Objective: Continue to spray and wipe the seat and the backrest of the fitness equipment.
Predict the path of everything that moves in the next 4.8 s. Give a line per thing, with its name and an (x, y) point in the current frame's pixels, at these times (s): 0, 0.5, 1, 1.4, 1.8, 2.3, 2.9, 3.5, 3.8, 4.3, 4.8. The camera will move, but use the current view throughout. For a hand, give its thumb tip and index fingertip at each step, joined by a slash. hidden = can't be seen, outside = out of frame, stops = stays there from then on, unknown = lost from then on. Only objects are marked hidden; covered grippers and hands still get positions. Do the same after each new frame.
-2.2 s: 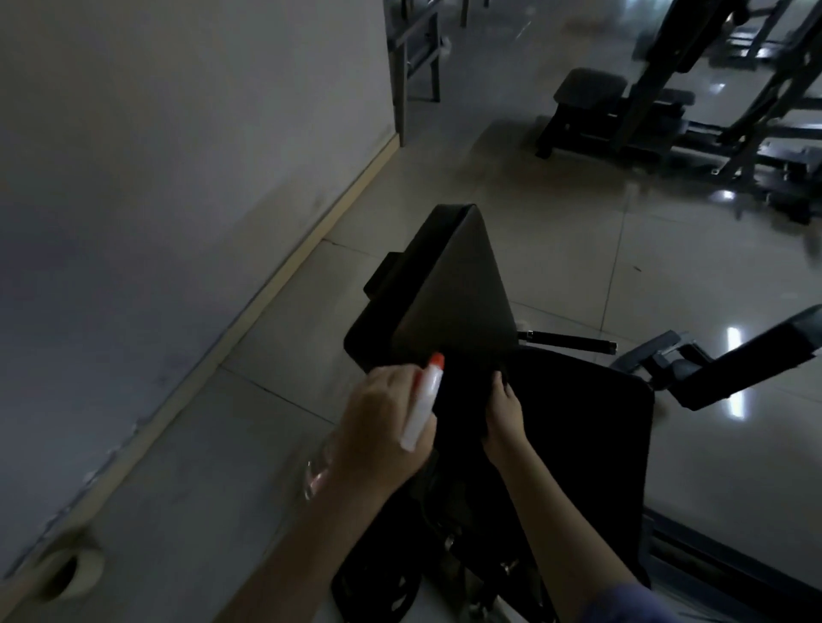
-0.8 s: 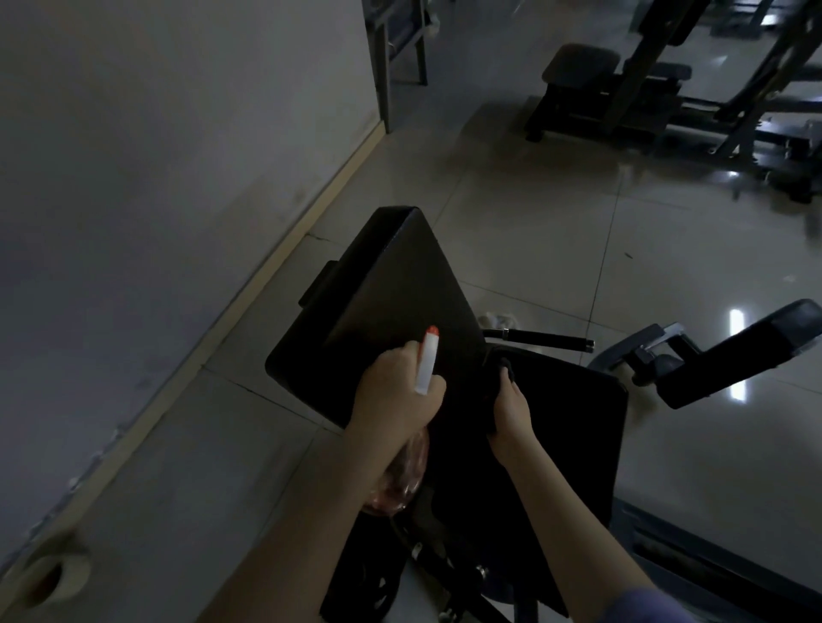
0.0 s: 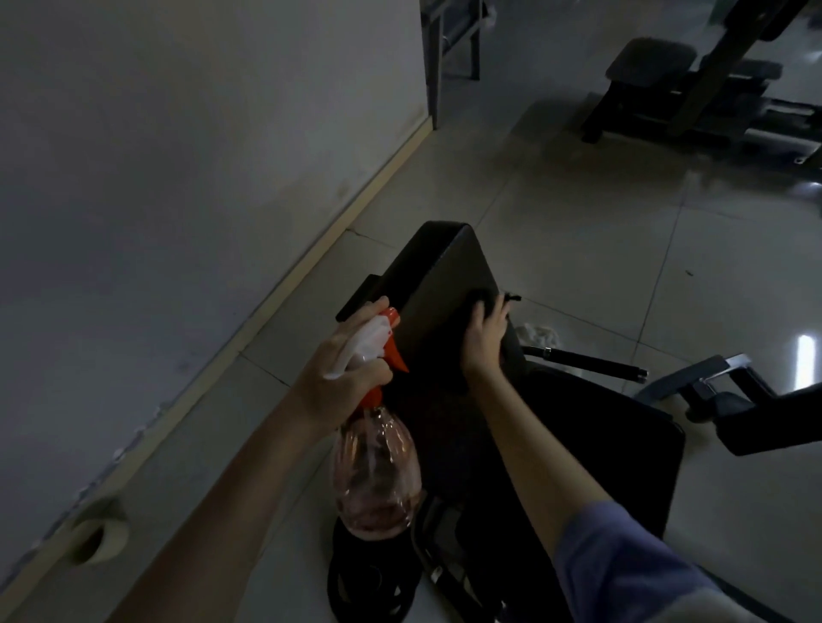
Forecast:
clear pink spray bottle with white and red trigger: (375, 430) (372, 428) (369, 431) (367, 432) (324, 461) (323, 449) (330, 460) (399, 596) (422, 584) (459, 528) (454, 481)
small black cloth: (487, 307) (504, 324) (452, 356) (441, 369) (428, 390) (436, 422) (459, 436) (541, 464) (562, 469) (572, 467) (554, 441)
left hand: (391, 370)/(392, 298) (386, 370)/(393, 301) (385, 370)/(395, 310) (383, 376)/(398, 314) (352, 435)/(380, 360) (345, 428)/(374, 366) (364, 431)/(384, 386) (434, 549)/(440, 525) (450, 519)/(449, 529) (491, 466)/(493, 466) (488, 427)/(475, 415)
right hand: (480, 301)/(501, 291) (498, 316)/(514, 311) (443, 360)/(473, 341) (428, 374)/(466, 351) (413, 401)/(445, 374) (420, 426)/(454, 402) (446, 436)/(457, 418) (539, 467)/(544, 467) (562, 471)/(564, 470) (570, 471)/(571, 468) (551, 439)/(550, 440)

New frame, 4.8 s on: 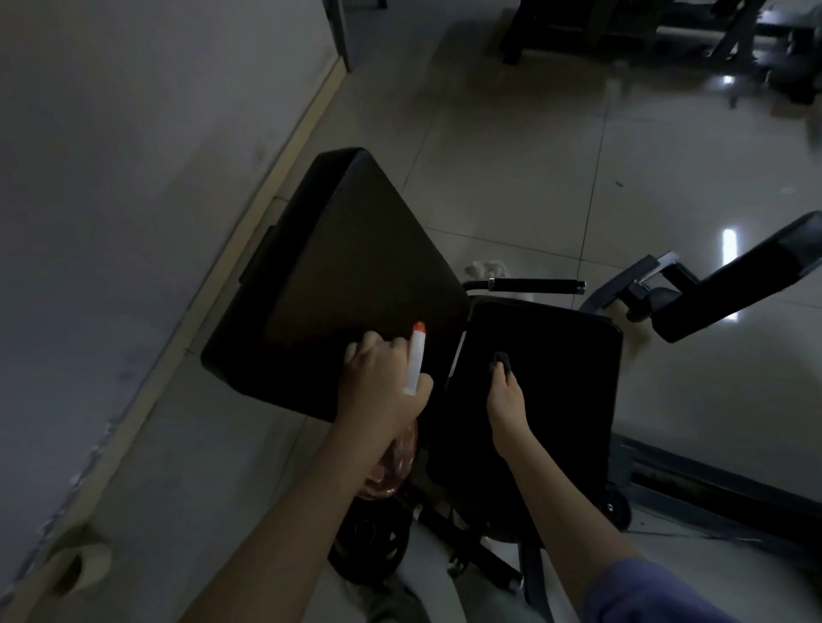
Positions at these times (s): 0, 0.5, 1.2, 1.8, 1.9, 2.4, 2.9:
clear pink spray bottle with white and red trigger: (396, 421) (381, 415) (382, 412) (381, 419) (377, 422) (358, 442) (350, 448)
small black cloth: (501, 364) (434, 303) (451, 290) (445, 304) (452, 323) (446, 325) (436, 351)
left hand: (421, 360)/(409, 353) (404, 364)/(384, 325) (403, 363)/(385, 322) (402, 369)/(387, 326) (400, 377)/(386, 335) (388, 399)/(378, 357) (376, 428)/(369, 386)
right hand: (496, 362)/(498, 364) (435, 305)/(449, 289) (445, 289)/(461, 282) (438, 307)/(455, 297) (444, 322)/(458, 320) (437, 325)/(451, 315) (429, 348)/(447, 337)

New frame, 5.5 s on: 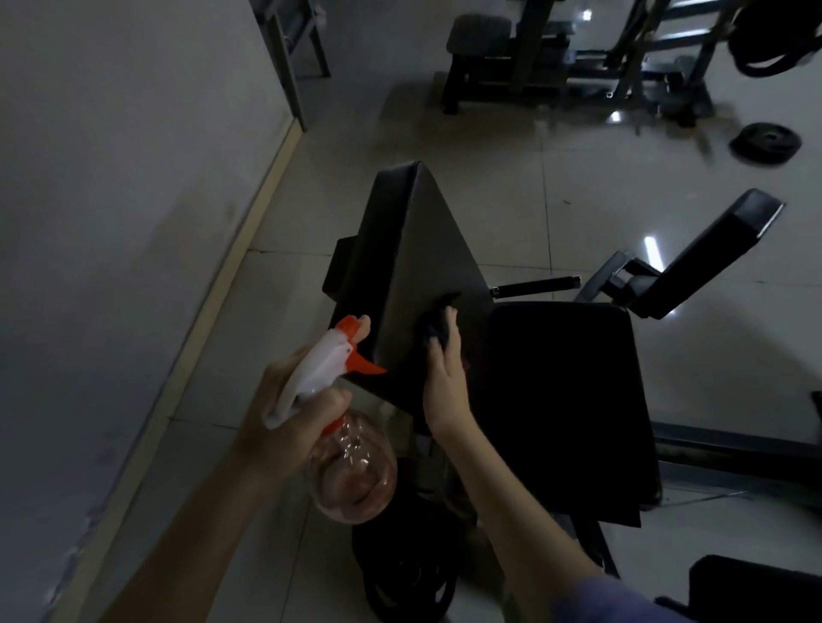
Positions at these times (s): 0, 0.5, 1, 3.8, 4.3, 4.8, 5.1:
clear pink spray bottle with white and red trigger: (339, 430) (314, 432) (319, 553) (313, 543) (275, 548) (264, 555) (281, 546)
small black cloth: (435, 326) (416, 310) (439, 353) (432, 421) (408, 408) (367, 384) (361, 345)
left hand: (360, 381)/(353, 365) (323, 404)/(307, 404) (357, 479)/(339, 474) (345, 507)/(352, 505) (309, 508)/(317, 510) (304, 506)/(309, 501) (309, 509)/(316, 509)
right hand: (430, 337)/(449, 306) (409, 323)/(428, 288) (428, 366)/(429, 338) (452, 436)/(448, 439) (413, 415)/(414, 411) (350, 394)/(384, 350) (349, 367)/(325, 331)

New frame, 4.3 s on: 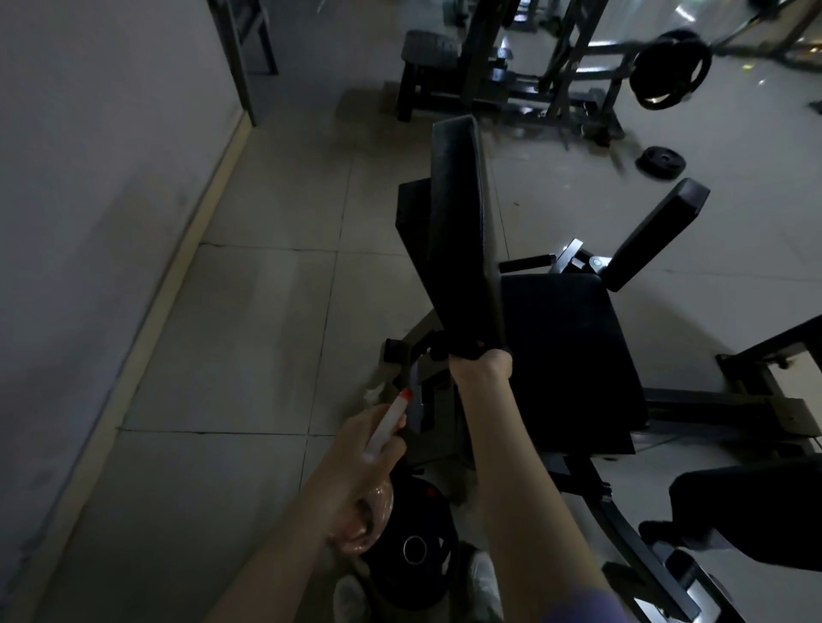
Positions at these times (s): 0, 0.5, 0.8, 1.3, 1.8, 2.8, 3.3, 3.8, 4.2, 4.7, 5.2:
clear pink spray bottle with white and red trigger: (369, 478) (364, 482) (370, 479) (375, 460) (379, 465) (382, 440) (364, 369) (350, 328) (335, 281) (346, 214) (349, 171)
small black cloth: (465, 347) (486, 289) (459, 265) (458, 287) (456, 305) (509, 259) (503, 250) (501, 249) (504, 253) (512, 257) (467, 235)
left hand: (396, 437)/(407, 436) (396, 433)/(404, 424) (391, 442)/(402, 438) (393, 424)/(408, 426) (391, 426)/(406, 423) (405, 389)/(421, 369) (406, 317)/(394, 330) (429, 290)/(398, 292) (432, 249)/(410, 255) (434, 163)/(426, 178) (423, 125)/(406, 154)
right hand: (476, 349)/(466, 352) (467, 301)/(504, 255) (436, 294)/(431, 250) unknown

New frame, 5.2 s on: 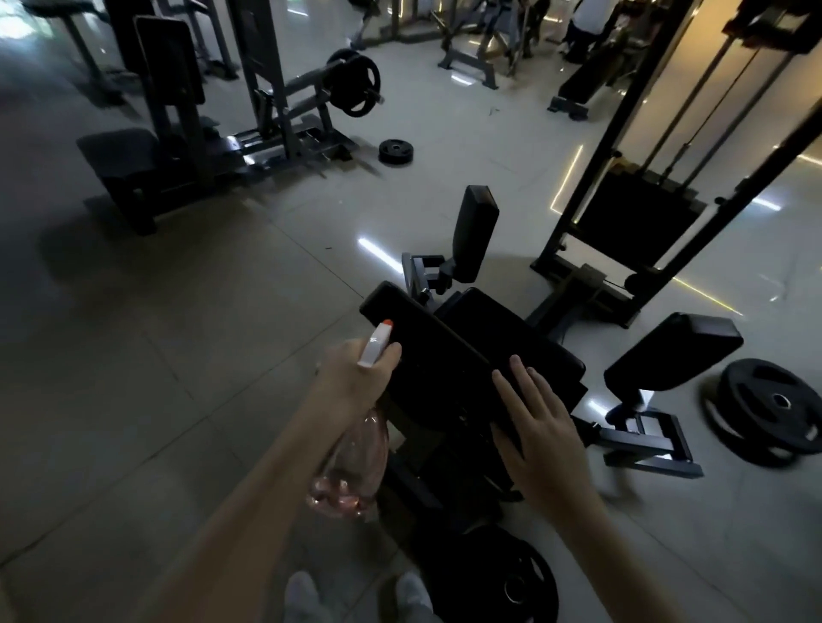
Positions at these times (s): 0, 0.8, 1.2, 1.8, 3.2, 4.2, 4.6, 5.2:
clear pink spray bottle with white and red trigger: (356, 430) (349, 414) (327, 392) (291, 385) (289, 389) (280, 344) (309, 341) (333, 340)
small black cloth: (514, 409) (463, 363) (386, 295) (366, 285) (484, 387) (386, 285) (390, 278) (408, 307)
left hand: (396, 343)/(385, 369) (388, 331)/(394, 334) (344, 322)/(349, 333) (322, 318)/(325, 327) (342, 346)/(343, 346) (334, 330)/(343, 324) (361, 321)/(377, 316) (379, 327)/(392, 340)
right hand: (493, 423)/(496, 372) (430, 380)/(450, 338) (359, 302)/(385, 263) (343, 286)/(367, 284) (462, 374)/(493, 354) (380, 269)/(393, 276) (386, 259)/(398, 276) (366, 323)/(408, 304)

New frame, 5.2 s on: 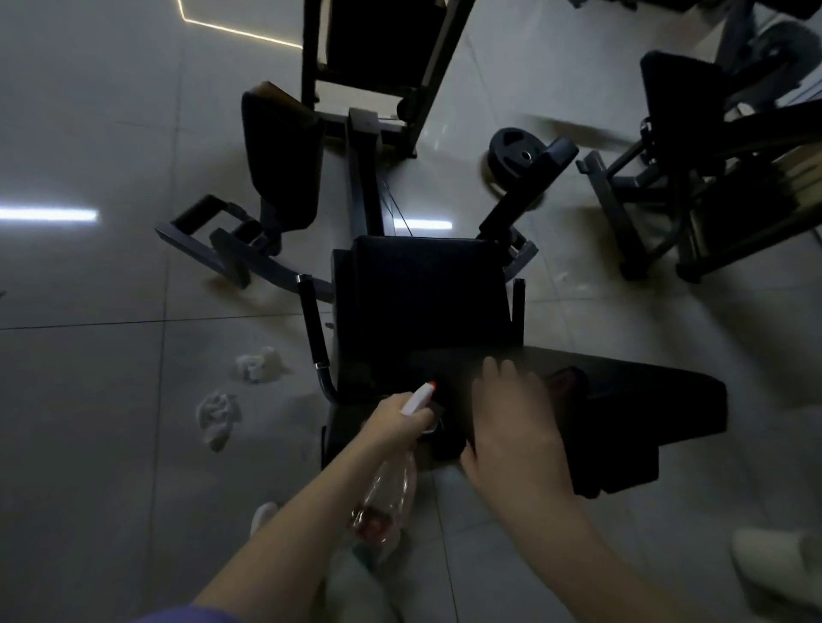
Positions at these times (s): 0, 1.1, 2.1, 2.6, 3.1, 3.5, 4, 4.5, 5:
clear pink spray bottle with white and red trigger: (389, 475) (364, 461) (334, 449) (326, 421) (310, 373) (320, 323) (319, 325) (313, 372) (300, 363)
small black cloth: (503, 385) (445, 382) (419, 368) (405, 359) (380, 301) (379, 302) (379, 302) (377, 320) (356, 314)
left hand: (434, 414)/(432, 402) (389, 410)/(391, 410) (360, 403)/(359, 407) (352, 384)/(349, 391) (328, 338)/(331, 343) (342, 290)/(347, 288) (343, 289)/(347, 287) (345, 339)/(357, 331) (327, 334)/(330, 335)
right hand: (475, 444)/(497, 381) (436, 418)/(425, 362) (410, 394)/(396, 349) (387, 382)/(390, 353) (367, 298)/(385, 285) (362, 300)/(387, 285) (363, 301)/(387, 286) (369, 321)/(383, 307) (337, 325)/(345, 302)

